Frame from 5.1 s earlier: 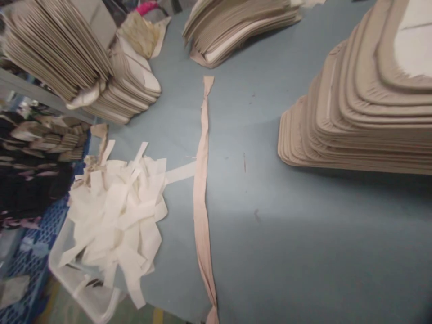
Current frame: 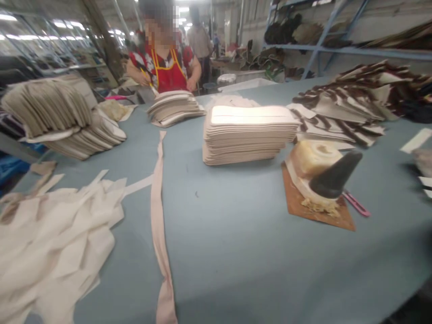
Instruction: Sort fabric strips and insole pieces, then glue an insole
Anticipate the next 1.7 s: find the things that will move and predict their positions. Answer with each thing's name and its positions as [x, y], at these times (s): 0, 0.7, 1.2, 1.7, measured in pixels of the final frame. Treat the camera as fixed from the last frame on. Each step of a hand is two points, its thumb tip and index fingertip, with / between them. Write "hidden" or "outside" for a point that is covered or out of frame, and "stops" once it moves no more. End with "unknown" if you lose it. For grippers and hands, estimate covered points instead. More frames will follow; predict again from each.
white insole piece with beige edging: [252, 115] [252, 115] [252, 115] [239, 119]
long pinkish-beige fabric strip: [157, 221] [161, 196] [162, 186] [162, 186]

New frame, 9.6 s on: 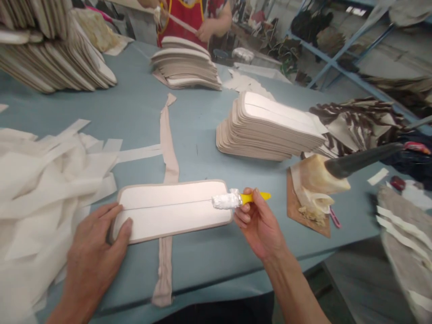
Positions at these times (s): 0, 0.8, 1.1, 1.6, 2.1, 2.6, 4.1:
yellow-handled glue brush: [241, 199] [141, 205] [135, 206] [155, 205] [186, 201] [194, 201] [230, 240]
left hand: [128, 221]/[124, 208] [112, 231]/[114, 219] [111, 230]/[114, 219] [114, 230]/[114, 218] [116, 228]/[118, 215] [109, 230]/[108, 220] [205, 212]/[200, 223]
right hand: [251, 192]/[244, 195] [131, 201]/[134, 208] [124, 203]/[127, 209] [146, 201]/[149, 207] [176, 196]/[180, 202] [202, 192]/[196, 197] [221, 254]/[217, 251]

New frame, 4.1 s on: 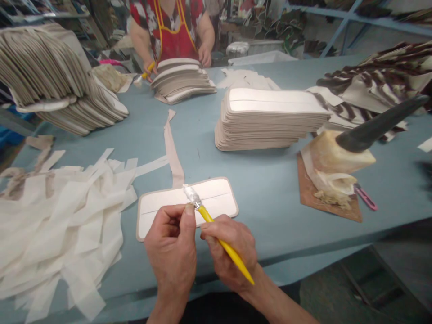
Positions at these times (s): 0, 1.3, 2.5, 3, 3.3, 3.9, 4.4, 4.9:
white insole piece with beige edging: [187, 205] [187, 205] [188, 207] [185, 217] [192, 225] [213, 232] [212, 230] [211, 229]
yellow-handled glue brush: [213, 225] [229, 201] [205, 200] [201, 214] [173, 245] [205, 269] [217, 267] [224, 247]
left hand: [191, 205]/[190, 214] [166, 217]/[163, 228] [142, 205]/[135, 202] [126, 219]/[143, 206] [139, 232]/[161, 218] [172, 242]/[186, 225] [180, 244]/[187, 224] [181, 234]/[187, 218]
right hand: [208, 237]/[199, 233] [229, 203]/[232, 204] [207, 203]/[207, 203] [202, 214]/[202, 214] [178, 253]/[176, 248] [214, 282]/[206, 273] [225, 278]/[217, 271] [229, 257]/[224, 251]

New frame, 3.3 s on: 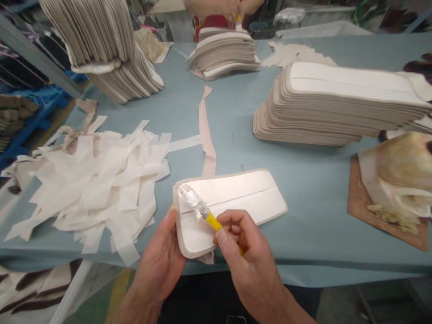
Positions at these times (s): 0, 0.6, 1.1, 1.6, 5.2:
white insole piece with beige edging: [229, 207] [246, 218] [248, 217] [245, 215] [232, 216]
yellow-handled glue brush: [214, 222] [243, 252] [256, 254] [260, 236] [298, 203]
left hand: [183, 203]/[199, 193] [207, 218]/[218, 206] [220, 223]/[222, 205] [219, 213]/[220, 199] [198, 223]/[203, 213]
right hand: [220, 232]/[217, 226] [252, 267]/[245, 257] [265, 267]/[257, 257] [266, 247]/[260, 240] [300, 201]/[302, 221]

